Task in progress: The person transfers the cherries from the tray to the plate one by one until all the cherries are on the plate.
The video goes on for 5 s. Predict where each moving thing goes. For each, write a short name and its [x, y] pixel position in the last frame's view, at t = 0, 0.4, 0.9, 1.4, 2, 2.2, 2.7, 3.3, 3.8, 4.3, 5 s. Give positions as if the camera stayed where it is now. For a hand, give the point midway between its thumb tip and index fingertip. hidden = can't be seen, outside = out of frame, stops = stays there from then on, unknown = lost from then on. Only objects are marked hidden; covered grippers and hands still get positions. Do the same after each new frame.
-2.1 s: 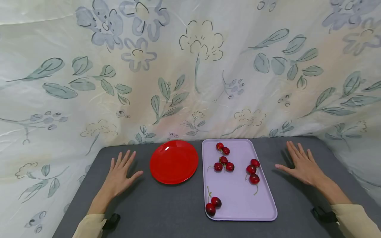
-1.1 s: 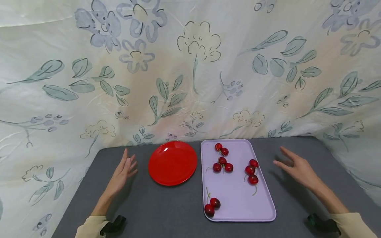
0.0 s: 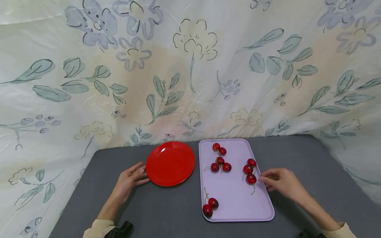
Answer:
red cherry: [251, 179] [251, 179] [250, 179] [243, 178] [231, 169] [221, 159] [205, 150] [186, 148] [177, 149] stops
right hand: [262, 180] [258, 188] [255, 189] [251, 186] [240, 174] [230, 165] [212, 155] [192, 152] [183, 152] [182, 151] [180, 150]

